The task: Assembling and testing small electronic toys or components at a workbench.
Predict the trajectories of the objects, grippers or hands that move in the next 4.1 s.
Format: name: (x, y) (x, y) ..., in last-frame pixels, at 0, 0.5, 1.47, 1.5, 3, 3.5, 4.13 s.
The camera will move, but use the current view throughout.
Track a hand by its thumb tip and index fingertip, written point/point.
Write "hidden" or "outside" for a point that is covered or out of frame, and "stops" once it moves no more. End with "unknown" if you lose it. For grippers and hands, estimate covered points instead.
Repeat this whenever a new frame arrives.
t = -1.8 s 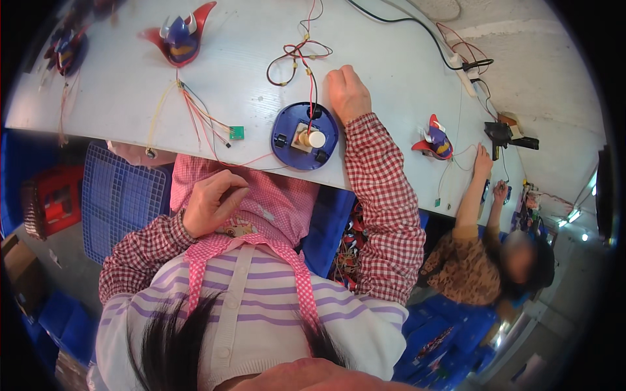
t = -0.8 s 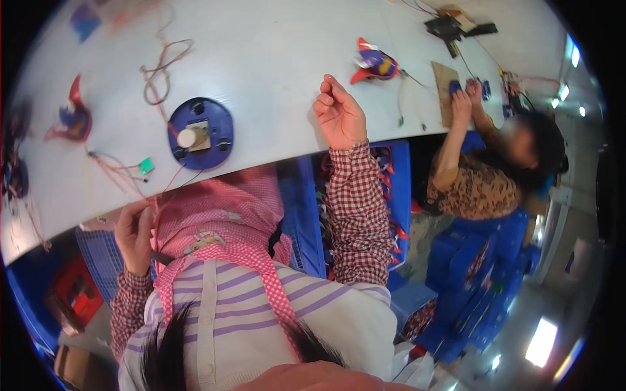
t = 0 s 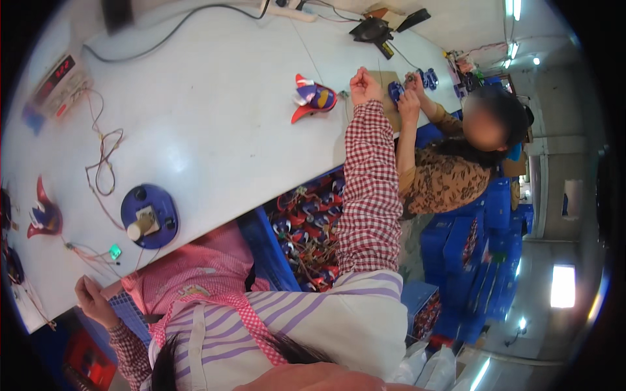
small square green and tan switch board: (114, 251) (114, 251) (114, 251) (114, 251) (116, 267) (114, 238) (120, 238)
left hand: (87, 282)/(85, 277) (88, 291)/(84, 287) (96, 299)/(94, 290) (101, 299)/(98, 290) (113, 276)/(120, 279) (103, 301)/(100, 295) (102, 300)/(104, 294)
right hand: (361, 73)/(362, 68) (356, 62)/(355, 65) (241, 213)/(234, 207) (237, 219)/(229, 212) (113, 266)/(112, 263) (115, 245)/(107, 237) (159, 225)/(155, 205)

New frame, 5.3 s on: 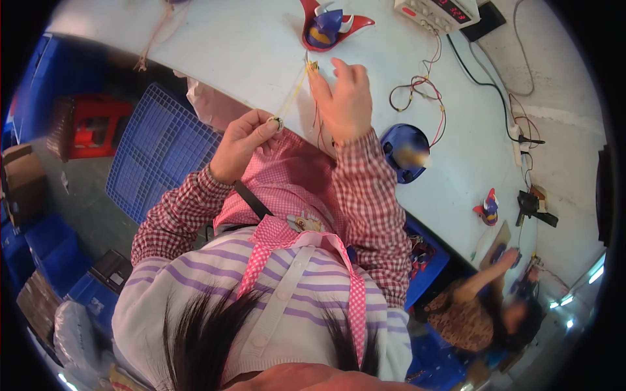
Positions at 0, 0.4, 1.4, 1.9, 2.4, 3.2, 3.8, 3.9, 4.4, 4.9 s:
round blue toy base: (404, 153) (404, 153) (404, 153) (404, 153) (400, 148) (424, 159) (420, 154) (417, 152) (407, 150) (414, 145)
test probe with white-capped handle: (413, 156) (413, 156) (413, 156) (413, 156) (416, 154) hidden hidden hidden (430, 159) (427, 147)
small round component on yellow wires: (275, 123) (267, 121) (272, 117) (269, 74) (263, 71) (263, 71) (259, 71) (259, 68) (270, 82) (282, 97)
left hand: (272, 125)/(278, 127) (262, 124)/(269, 123) (271, 119)/(276, 119) (275, 80)/(276, 70) (267, 78)/(267, 61) (267, 78)/(267, 63) (265, 76)/(264, 62) (264, 75)/(263, 62) (266, 77)/(265, 69) (278, 90)/(283, 87)
right hand: (318, 81)/(332, 66) (304, 67)/(313, 71) (307, 68)/(319, 72) (347, 147)/(352, 137) (414, 148)/(425, 146) (440, 160)/(435, 146) (436, 161)/(431, 144) (436, 159)/(432, 145) (445, 153)/(437, 151) (423, 140)/(432, 140)

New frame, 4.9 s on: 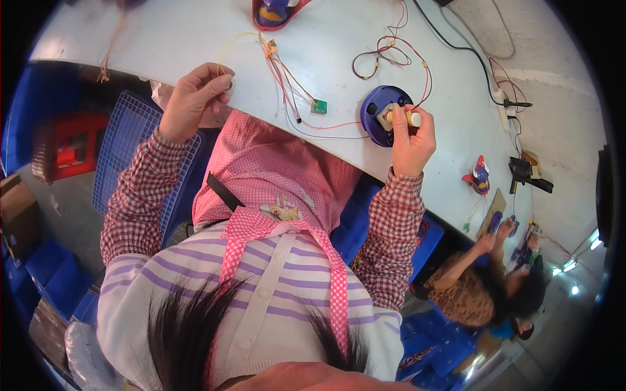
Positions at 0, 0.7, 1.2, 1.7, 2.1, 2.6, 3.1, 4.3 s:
purple horned toy head with red collar: (275, 12) (275, 12) (275, 12) (275, 12) (275, 12) (275, 12) (275, 12) (385, 93)
round blue toy base: (387, 116) (387, 114) (387, 114) (387, 114) (387, 114) (381, 104) (385, 123) (374, 130)
test probe with white-capped handle: (402, 117) (399, 115) (399, 115) (399, 115) (399, 115) (389, 114) (434, 123) (433, 129)
small square green and tan switch board: (319, 107) (313, 106) (298, 113) (299, 114) (328, 114) (328, 114) (328, 114) hidden
small round component on yellow wires: (228, 84) (175, 40) (175, 40) (175, 40) (175, 40) (175, 40) (175, 40) hidden
left hand: (225, 77)/(231, 73) (271, 108)/(272, 102) (290, 107)/(291, 116) (280, 109)/(282, 118) (288, 107)/(284, 90) (363, 129)/(383, 83) (332, 76)/(324, 29) (376, 119)/(371, 88)
right hand: (398, 111)/(407, 109) (319, 107)/(323, 97) (312, 119)/(313, 110) (300, 123)/(301, 114) (343, 145)/(371, 131) (372, 108)/(387, 102) (441, 113)/(451, 112) (391, 122)/(399, 117)

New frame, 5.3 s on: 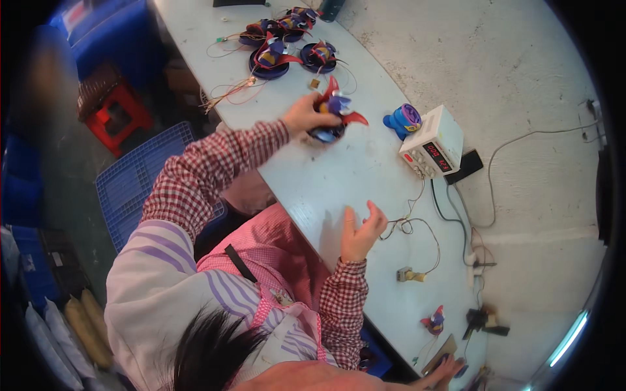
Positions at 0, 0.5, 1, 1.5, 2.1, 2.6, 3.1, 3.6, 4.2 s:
purple horned toy head with red collar: (335, 105) (323, 48) hidden hidden hidden hidden hidden hidden hidden
round blue toy base: (327, 129) (316, 66) hidden hidden hidden hidden hidden hidden hidden
round blue toy base: hidden hidden (460, 353) (460, 353) (460, 353) (460, 353) (460, 353) (460, 353) (426, 324)
left hand: (339, 123)/(331, 109) (327, 67)/(314, 61) (322, 84)/(314, 68) (357, 208)/(365, 200) (379, 295)/(382, 295) (376, 293)/(377, 292) (374, 296)/(376, 294) (432, 315)/(435, 300) (432, 323)/(443, 293)
right hand: (352, 212)/(370, 204) (335, 216)/(341, 211) (332, 208)/(337, 207) (350, 270)/(362, 268) (374, 317)/(383, 319) (370, 308)/(376, 309) (370, 307)/(374, 309) (409, 345)/(412, 344) (427, 322)/(425, 322)

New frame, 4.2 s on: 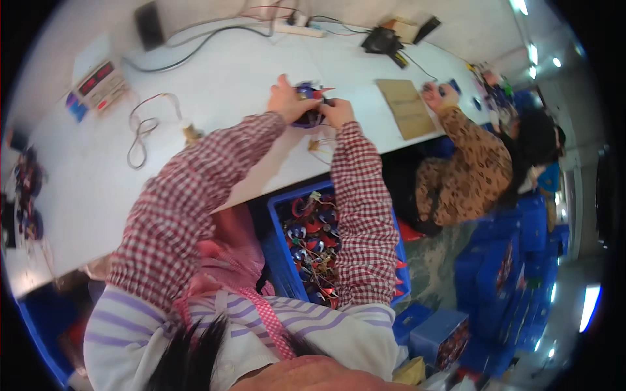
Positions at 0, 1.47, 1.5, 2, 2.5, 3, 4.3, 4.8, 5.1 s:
test probe with white-capped handle: (192, 135) (192, 135) (192, 135) (192, 135) (166, 153) (149, 183) (148, 181) (138, 190) (138, 190)
purple horned toy head with red collar: (308, 94) (77, 191) stops
round blue toy base: (309, 113) (165, 187) (166, 185) (170, 180) (167, 181) (168, 180) (149, 188) stops
green circuit board with wires: (314, 145) (108, 208) (106, 210) (92, 220) stops
small square green and tan switch board: (117, 270) (117, 270) (117, 270) (117, 270) (117, 270) (117, 270) (117, 270) (127, 261) (123, 273)
small round component on yellow wires: hidden hidden hidden hidden hidden hidden hidden (135, 253) (140, 265)
left hand: (314, 104)/(282, 77) (97, 194)/(84, 182) (96, 193)/(84, 181) (63, 211)/(57, 200) (142, 176)/(138, 167) (143, 181)/(142, 172) (99, 214)/(95, 204) (136, 260)/(132, 252) (126, 264)/(131, 257)
right hand: (317, 107)/(321, 108) (177, 178)/(180, 173) (178, 177)/(180, 171) (212, 153)/(226, 133) (162, 145)/(167, 141) (151, 189)/(145, 178) (151, 184)/(149, 170) (144, 269)/(137, 254) (142, 265)/(138, 260)

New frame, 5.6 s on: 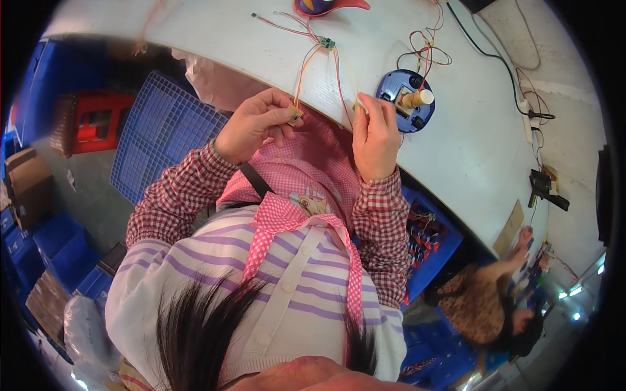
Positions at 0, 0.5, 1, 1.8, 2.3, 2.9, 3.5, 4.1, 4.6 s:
small square green and tan switch board: (294, 114) (309, 118) (298, 121) (300, 121) (300, 121) (306, 121) (310, 121) (314, 115) (335, 121)
small round component on yellow wires: (357, 104) hidden hidden hidden (366, 137) (361, 126) (358, 126) (349, 118) hidden
left hand: (290, 108)/(295, 111) (305, 112)/(306, 117) (295, 118)/(295, 121) (295, 118)/(296, 121) (295, 116)/(296, 120) (302, 118)/(302, 121) (305, 119)/(308, 121) (303, 116)/(308, 116) (329, 122)/(331, 122)
right hand: (359, 112)/(364, 96) (334, 87)/(339, 73) (335, 40)/(343, 46) (352, 129)/(351, 124) (363, 140)/(373, 129) (363, 134)/(366, 125) (359, 132)/(362, 124) (349, 127)/(355, 117) (345, 137)/(349, 127)

